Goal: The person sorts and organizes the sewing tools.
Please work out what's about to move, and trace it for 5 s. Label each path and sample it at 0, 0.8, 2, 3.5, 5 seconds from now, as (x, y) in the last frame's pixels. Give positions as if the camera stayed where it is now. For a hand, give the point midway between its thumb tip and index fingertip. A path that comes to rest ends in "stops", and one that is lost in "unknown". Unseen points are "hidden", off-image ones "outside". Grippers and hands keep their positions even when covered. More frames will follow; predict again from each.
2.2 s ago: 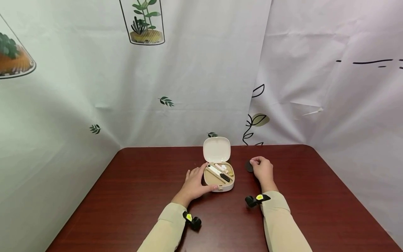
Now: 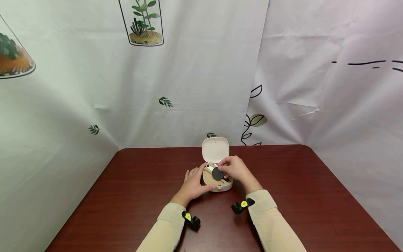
dark gray round disc: (218, 174) (212, 178) (212, 178) (211, 178) hidden
right hand: (216, 170) (210, 175) (211, 175) (222, 144) (219, 176)

